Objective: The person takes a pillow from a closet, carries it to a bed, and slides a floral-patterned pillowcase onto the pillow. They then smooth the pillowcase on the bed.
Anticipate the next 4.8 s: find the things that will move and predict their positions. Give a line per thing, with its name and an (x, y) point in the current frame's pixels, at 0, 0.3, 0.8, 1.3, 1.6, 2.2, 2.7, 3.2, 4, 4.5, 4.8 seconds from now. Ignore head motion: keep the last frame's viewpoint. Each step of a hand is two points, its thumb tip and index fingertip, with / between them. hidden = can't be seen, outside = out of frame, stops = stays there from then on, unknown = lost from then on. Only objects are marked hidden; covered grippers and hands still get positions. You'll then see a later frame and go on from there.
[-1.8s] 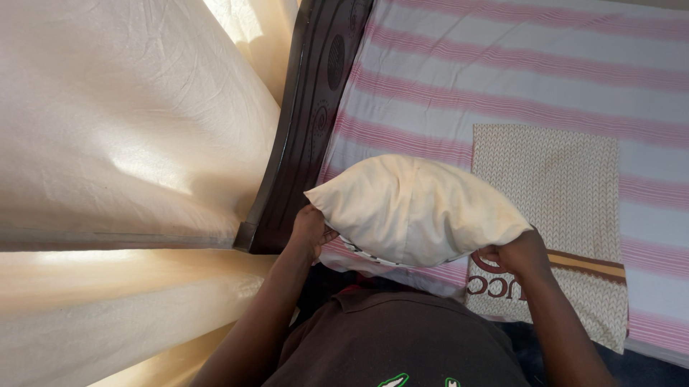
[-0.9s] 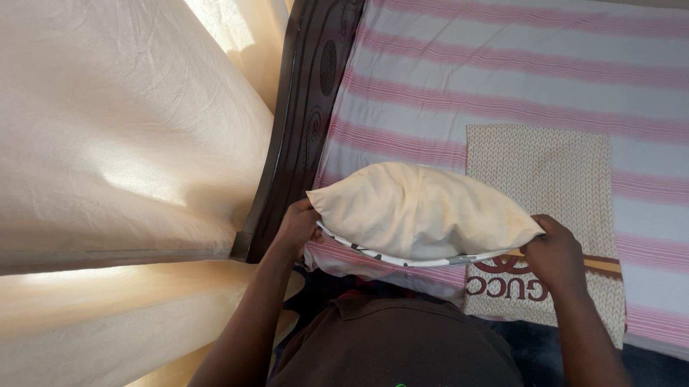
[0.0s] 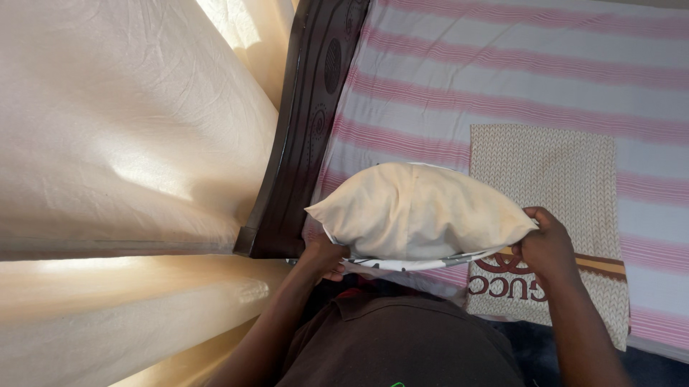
cream pillow: (420, 213) (421, 208) (415, 206) (418, 205) (412, 201) (413, 204) (408, 203) (400, 214) (401, 219) (421, 241) (416, 235)
white floral pillowcase: (415, 264) (416, 261) (420, 258) (431, 258) (434, 252) (459, 258) (484, 253) (489, 280) (438, 180) (449, 192) (431, 187)
left hand: (348, 251)/(346, 243) (345, 251)/(350, 238) (388, 273)/(379, 246) (400, 260)/(405, 257) (417, 264)/(418, 236) (430, 269)/(447, 259) (463, 269)/(483, 253) (468, 299)/(488, 280) (496, 273)/(505, 258) (410, 192)/(415, 185) (368, 181)/(362, 173)
right hand: (523, 233)/(513, 218) (522, 232)/(514, 216) (519, 229)/(511, 215) (517, 230)/(509, 218) (517, 225)/(513, 214) (518, 225)/(517, 209) (509, 229)/(509, 208) (488, 201)/(485, 201) (496, 189)/(491, 188) (497, 197)/(492, 196) (507, 197)/(502, 196)

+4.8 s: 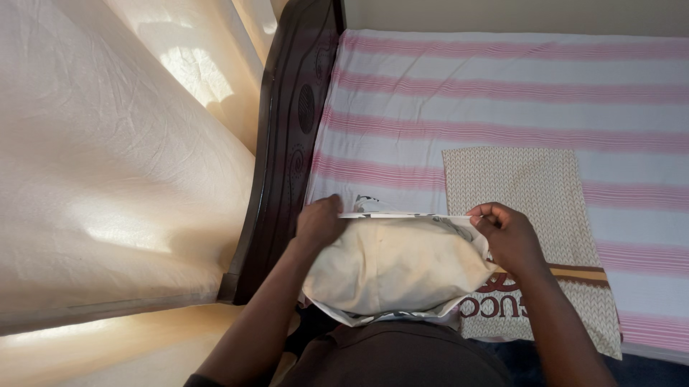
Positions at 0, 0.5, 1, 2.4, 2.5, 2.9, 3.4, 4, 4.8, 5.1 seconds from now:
cream pillow: (395, 266) (393, 265) (400, 257) (400, 254) (399, 253) (410, 217) (406, 187) (403, 199) (369, 204) (382, 199)
white floral pillowcase: (404, 217) (397, 215) (406, 209) (409, 299) (409, 300) (420, 263) (406, 196) (403, 196) (369, 202) (382, 195)
left hand: (344, 217)/(338, 209) (315, 241)/(310, 244) (320, 227)/(320, 230) (313, 259)/(317, 271) (315, 256)/(318, 266) (288, 213)/(302, 218) (269, 143)/(272, 163) (254, 134)/(249, 158) (256, 170)/(260, 187) (214, 168)/(208, 192)
right hand: (474, 221)/(470, 220) (477, 218)/(474, 215) (507, 263)/(503, 249) (499, 242)/(498, 238) (501, 244)/(494, 234) (533, 212)/(525, 197) (575, 146)/(578, 140) (608, 114)/(609, 106) (463, 171)/(478, 171) (533, 147)/(537, 137)

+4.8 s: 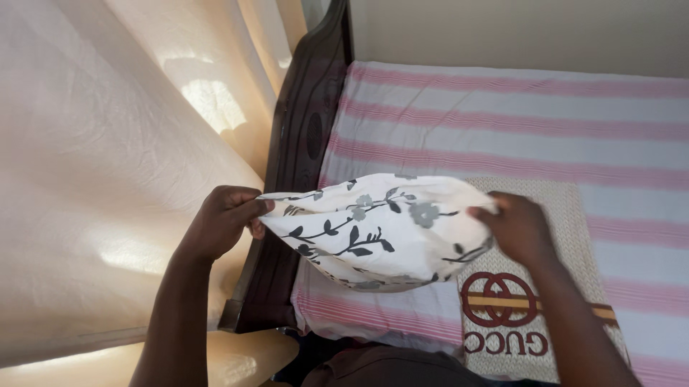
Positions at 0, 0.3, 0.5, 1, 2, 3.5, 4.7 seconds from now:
cream pillow: (377, 236) (392, 234) (396, 223) (425, 152) (402, 268) (411, 249) (411, 249)
white floral pillowcase: (377, 234) (392, 231) (396, 218) (424, 145) (402, 268) (411, 249) (411, 249)
left hand: (269, 201)/(271, 217) (228, 197)/(221, 221) (244, 164)/(252, 182) (288, 84)/(298, 101) (321, 355)/(311, 363) (420, 248)/(414, 231) (412, 232)/(402, 212)
right hand: (471, 207)/(484, 206) (539, 189)/(543, 178) (544, 157)/(549, 148) (598, 84)/(595, 84) (476, 356)/(478, 362) (422, 209)/(426, 189) (414, 231)/(423, 212)

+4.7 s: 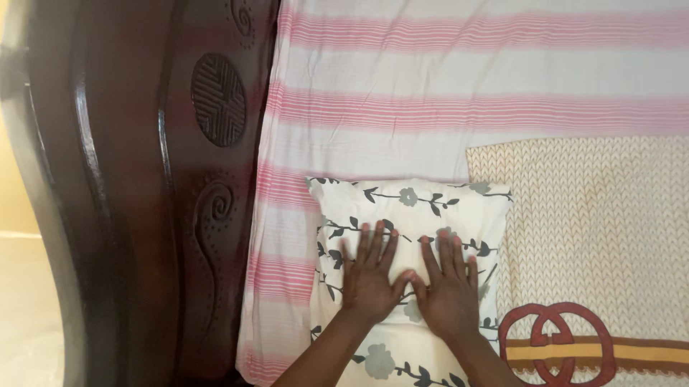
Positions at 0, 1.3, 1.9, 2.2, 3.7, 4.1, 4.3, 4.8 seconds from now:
cream pillow: (407, 290) (407, 290) (407, 290) (407, 290) (407, 290) (407, 290) (411, 304) (414, 302)
white floral pillowcase: (407, 290) (407, 290) (407, 290) (407, 290) (407, 290) (407, 290) (411, 304) (414, 302)
left hand: (410, 272)/(391, 232) (405, 315)/(401, 277) (409, 314)/(404, 278) (408, 309)/(406, 276) (407, 362)/(397, 323) (397, 353)/(370, 309) (376, 326)/(321, 302) (366, 301)/(335, 285)
right hand: (413, 274)/(427, 238) (408, 307)/(429, 271) (414, 307)/(433, 274) (414, 303)/(432, 272) (410, 353)/(424, 323) (419, 359)/(435, 325) (459, 373)/(497, 337) (431, 347)/(467, 319)

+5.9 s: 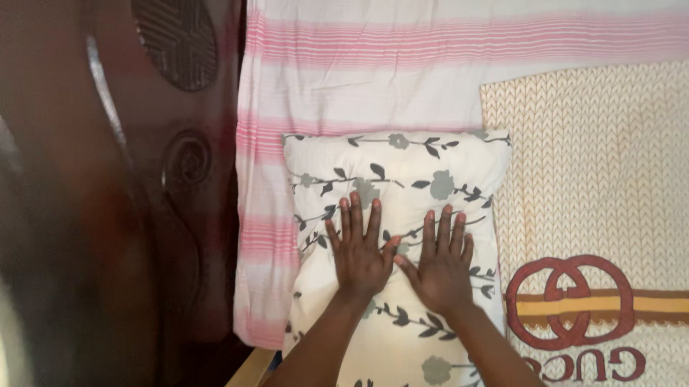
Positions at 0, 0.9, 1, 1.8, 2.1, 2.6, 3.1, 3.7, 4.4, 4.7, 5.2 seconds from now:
left hand: (397, 240)/(374, 203) (402, 229)/(374, 189) (407, 218)/(382, 177) (419, 174)/(416, 139) (419, 173)/(418, 141) (420, 170)/(418, 139) (420, 176)/(413, 144) (396, 298)/(386, 252) (395, 277)/(393, 241) (398, 273)/(394, 239) (394, 281)/(391, 245)
right hand: (397, 257)/(434, 214) (417, 252)/(443, 209) (424, 237)/(450, 198) (420, 171)/(438, 143) (422, 167)/(438, 142) (423, 165)/(438, 142) (420, 176)/(437, 146) (397, 287)/(421, 242) (401, 268)/(418, 232) (401, 265)/(418, 230) (398, 272)/(416, 234)

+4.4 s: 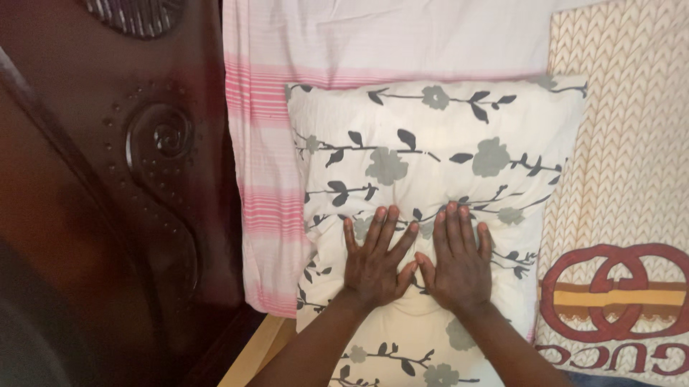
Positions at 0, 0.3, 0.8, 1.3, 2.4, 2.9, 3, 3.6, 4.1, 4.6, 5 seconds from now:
cream pillow: (425, 236) (425, 236) (425, 236) (425, 236) (427, 232) (426, 249) (431, 259) (478, 285) (429, 259) (432, 247) (437, 246)
white floral pillowcase: (425, 236) (425, 236) (425, 236) (425, 236) (427, 232) (426, 249) (431, 259) (478, 285) (429, 259) (432, 247) (437, 246)
left hand: (414, 263)/(414, 224) (417, 257)/(415, 220) (413, 267)/(411, 229) (403, 341)/(369, 284) (395, 340)/(358, 290) (376, 330)/(335, 279) (366, 335)/(327, 279) (356, 378)/(411, 322) (289, 325)/(319, 291) outside/(308, 360) (309, 369)/(303, 347)
right hand: (421, 253)/(444, 213) (421, 250)/(444, 210) (418, 259)/(442, 218) (422, 326)/(464, 280) (479, 326)/(557, 299) (480, 316)/(470, 287) (472, 345)/(465, 303) outside outside/(361, 346) (369, 333)/(413, 284) (361, 333)/(402, 283)

